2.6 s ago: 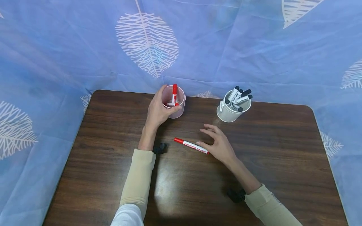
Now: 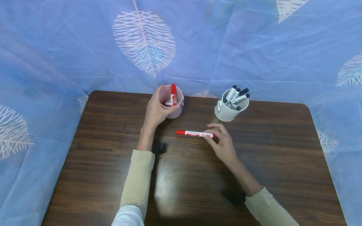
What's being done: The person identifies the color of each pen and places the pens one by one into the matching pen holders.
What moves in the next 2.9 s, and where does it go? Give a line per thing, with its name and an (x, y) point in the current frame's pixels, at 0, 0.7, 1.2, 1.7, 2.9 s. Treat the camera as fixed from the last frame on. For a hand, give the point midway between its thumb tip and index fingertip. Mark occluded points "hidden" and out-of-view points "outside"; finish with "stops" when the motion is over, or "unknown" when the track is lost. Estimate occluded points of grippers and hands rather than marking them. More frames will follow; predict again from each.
red-capped white marker: (195, 134) (195, 121) (190, 106) (188, 101) (181, 95)
right hand: (208, 135) (210, 121) (206, 108) (203, 103) (192, 96)

